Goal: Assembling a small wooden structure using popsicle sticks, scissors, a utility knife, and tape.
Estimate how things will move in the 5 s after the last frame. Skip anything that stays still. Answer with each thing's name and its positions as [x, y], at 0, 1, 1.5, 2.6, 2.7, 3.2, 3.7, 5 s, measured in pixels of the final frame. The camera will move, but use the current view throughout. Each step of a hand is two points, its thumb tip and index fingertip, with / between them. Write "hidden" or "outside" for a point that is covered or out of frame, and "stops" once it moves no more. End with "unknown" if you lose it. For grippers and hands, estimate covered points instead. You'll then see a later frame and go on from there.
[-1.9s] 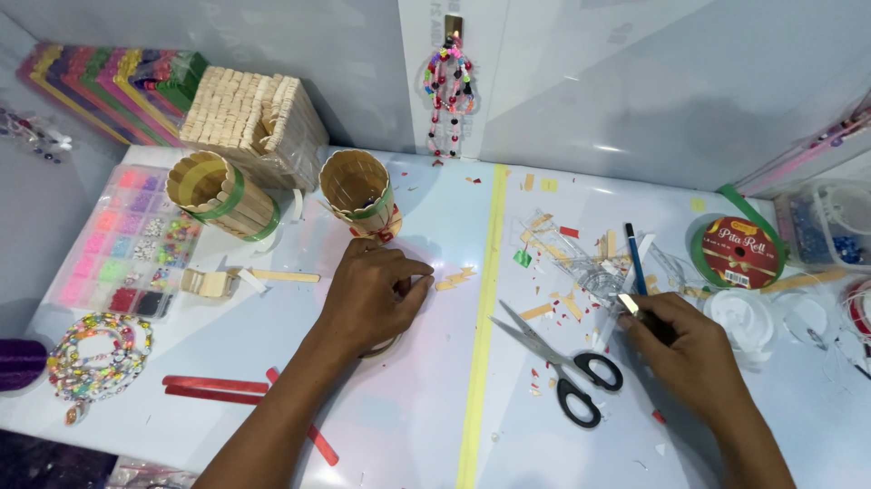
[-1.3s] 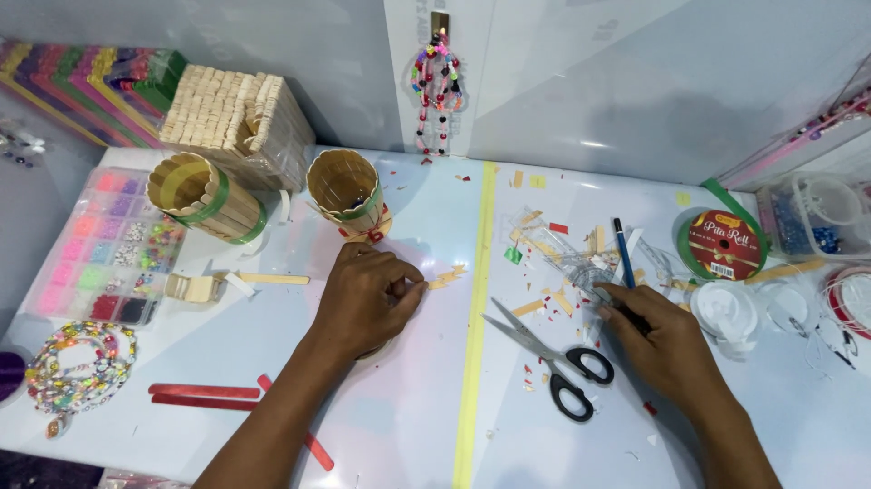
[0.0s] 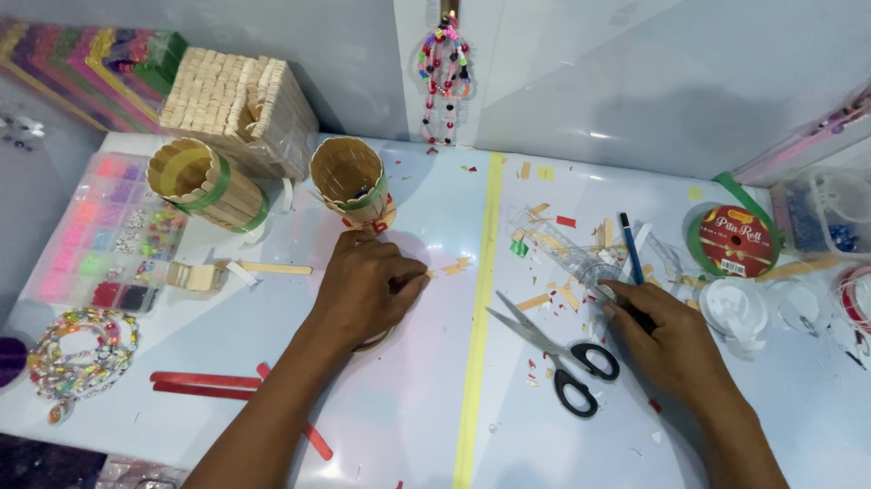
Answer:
yellow and clear utility knife: [636, 314] [629, 312] [631, 313] [630, 315] [630, 312] [629, 313] [629, 312] [611, 322]
small cut popsicle stick piece: [431, 274] [441, 269] [442, 268] [435, 269] [435, 269] [436, 269] [426, 277] [552, 321]
left hand: [421, 276]/[418, 282] [429, 271]/[423, 280] [430, 270]/[427, 279] [406, 266]/[406, 276] [409, 270]/[418, 264] [426, 276]/[429, 264] [416, 281]/[411, 284] [558, 330]/[561, 308]
right hand: [609, 311]/[601, 280] [605, 312]/[598, 282] [606, 311]/[597, 281] [605, 312]/[597, 282] [605, 311]/[600, 279] [603, 311]/[600, 283] [605, 311]/[602, 280] [562, 323]/[557, 330]

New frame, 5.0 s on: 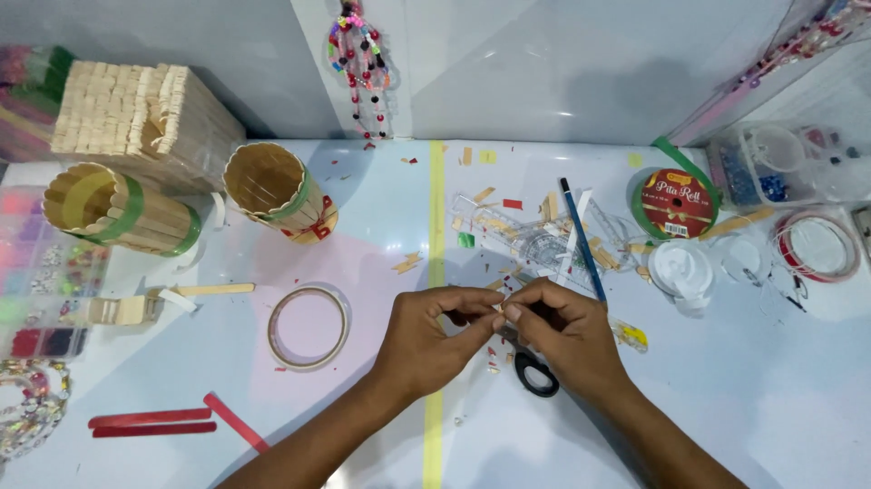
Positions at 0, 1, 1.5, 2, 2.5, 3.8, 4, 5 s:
black-handled scissors: [523, 357] [511, 338] [520, 323] [513, 328] [493, 333] stops
small cut popsicle stick piece: [498, 308] [445, 268] [435, 262] [448, 271] [457, 281] stops
left hand: [504, 317]/[505, 294] [438, 263]/[438, 255] [426, 261]/[419, 230] [441, 275]/[428, 238] [452, 282]/[441, 245] stops
right hand: [509, 309]/[505, 317] [522, 370]/[523, 337] [552, 359]/[523, 320] [504, 369]/[490, 323] [488, 371]/[471, 324] stops

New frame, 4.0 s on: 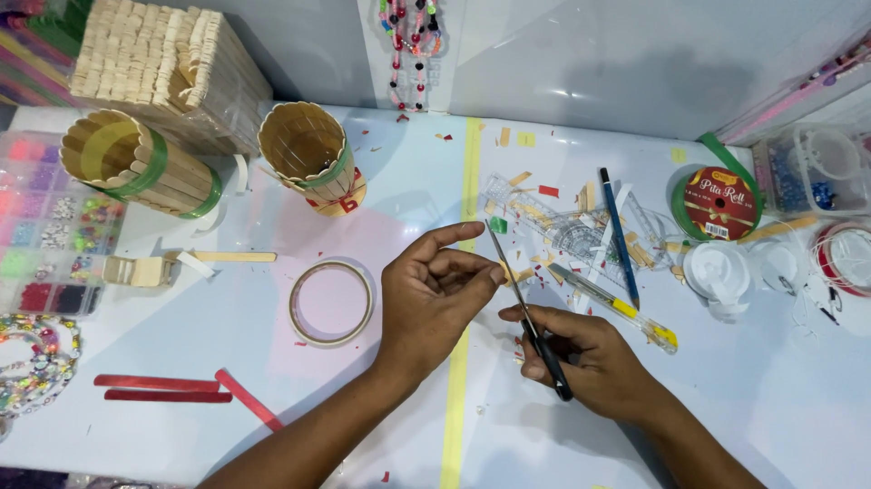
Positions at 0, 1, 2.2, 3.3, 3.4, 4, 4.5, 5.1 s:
black-handled scissors: [531, 325] [531, 324] [528, 324] [526, 325] [528, 326] [565, 304] [623, 280] [543, 358]
small cut popsicle stick piece: [505, 272] [505, 272] [502, 275] [501, 277] [502, 275] [504, 266] [550, 306] [537, 316]
left hand: [499, 270]/[484, 231] [498, 273]/[484, 233] [490, 275]/[467, 223] [490, 276]/[470, 227] [492, 274]/[468, 226] [492, 267]/[480, 221] [539, 308]/[532, 252] [533, 301]/[529, 277]
right hand: [520, 364]/[503, 317] [521, 365]/[505, 314] [518, 364]/[502, 322] [515, 362]/[500, 319] [517, 365]/[499, 320] [534, 333]/[540, 300] [559, 316]/[582, 283] [553, 333]/[545, 323]

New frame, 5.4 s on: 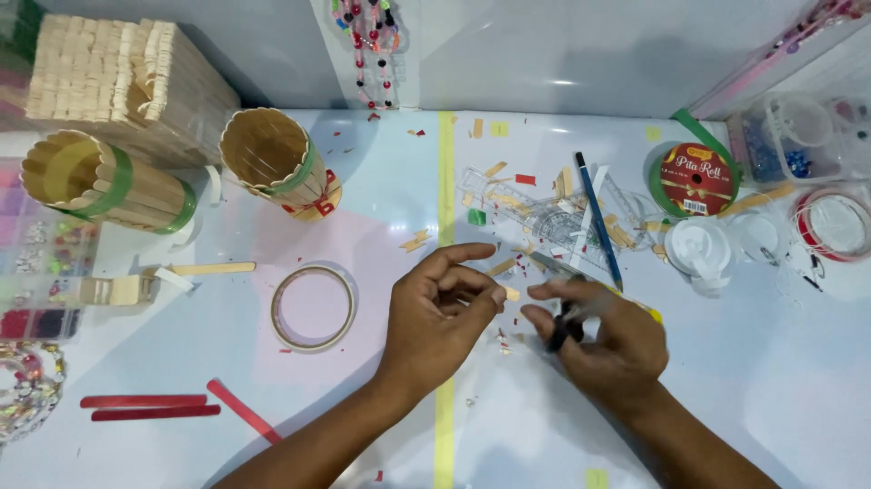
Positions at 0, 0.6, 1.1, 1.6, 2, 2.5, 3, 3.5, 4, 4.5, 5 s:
black-handled scissors: [565, 323] [583, 266] [582, 267] [538, 299] [527, 318] [524, 318] stops
small cut popsicle stick piece: [512, 293] [521, 301] [525, 300] [499, 274] [494, 272] [496, 274] [496, 273] [494, 273] [493, 271] [489, 275] [495, 279]
left hand: [500, 290]/[494, 253] [500, 291]/[500, 254] [515, 305]/[517, 299] [489, 277]/[492, 275] [487, 273]/[490, 274] [489, 274]/[491, 277] [489, 276]/[490, 276] [485, 274]/[489, 275] [484, 273]/[487, 273] [476, 273]/[483, 276] [482, 279]/[488, 277]
right hand: [528, 312]/[551, 289] [535, 303]/[552, 264] [533, 300]/[552, 263] [520, 337]/[512, 300] [519, 359]/[502, 324] [517, 358]/[501, 326] [516, 357]/[500, 325] [514, 358]/[502, 325] [514, 358]/[501, 325] [509, 359]/[499, 324] [505, 358]/[500, 314]

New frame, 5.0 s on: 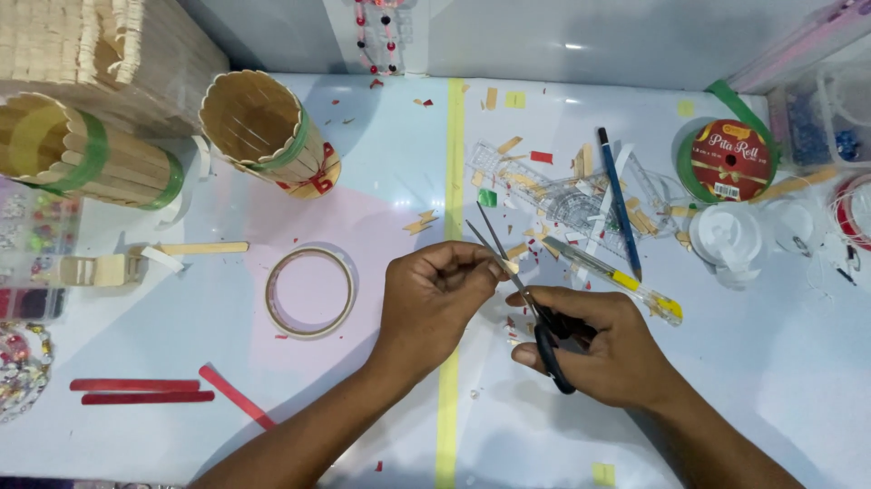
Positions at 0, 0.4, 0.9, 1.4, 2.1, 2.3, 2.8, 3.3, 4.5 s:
black-handled scissors: [533, 308] [533, 309] [539, 310] [536, 303] [537, 331] [537, 331] [537, 331] [537, 331] hidden
yellow and clear utility knife: [614, 277] [614, 277] [614, 277] [614, 277] [605, 273] [603, 272] [599, 270] [577, 318] [556, 371]
small cut popsicle stick piece: [508, 269] [507, 268] [497, 254] [475, 228] [524, 270] [523, 276] [495, 255] [497, 245] [500, 255]
left hand: [494, 269]/[500, 267] [494, 270]/[501, 270] [486, 257]/[491, 259] [462, 233]/[471, 231] [513, 279]/[515, 272] [515, 283]/[514, 272] [483, 255]/[487, 250] [487, 252]/[490, 247] [487, 256]/[487, 254]
right hand: [515, 353]/[511, 305] [515, 356]/[511, 308] [523, 356]/[510, 303] [555, 346]/[545, 292] [542, 271]/[535, 276] [538, 281]/[530, 280] [598, 281]/[594, 261] [571, 289]/[559, 240] [536, 302]/[497, 284]

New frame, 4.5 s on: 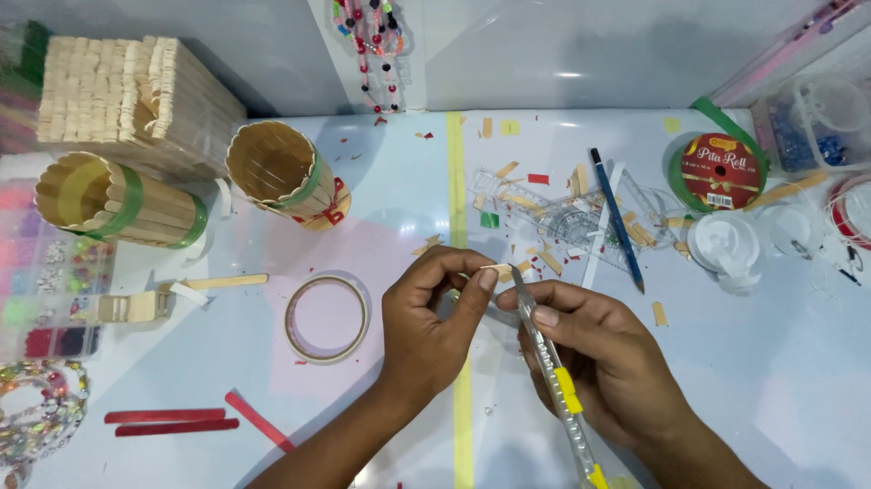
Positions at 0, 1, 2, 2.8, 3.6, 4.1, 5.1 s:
yellow and clear utility knife: [559, 378] [553, 364] [549, 362] [546, 362] [541, 364] stops
small cut popsicle stick piece: [501, 272] [492, 261] [488, 259] [495, 262] [496, 265] [498, 269] [501, 271]
right hand: [538, 314]/[501, 299] [527, 300]/[491, 293] [526, 298]/[488, 292] [525, 297]/[492, 289] [520, 299]/[489, 291] stops

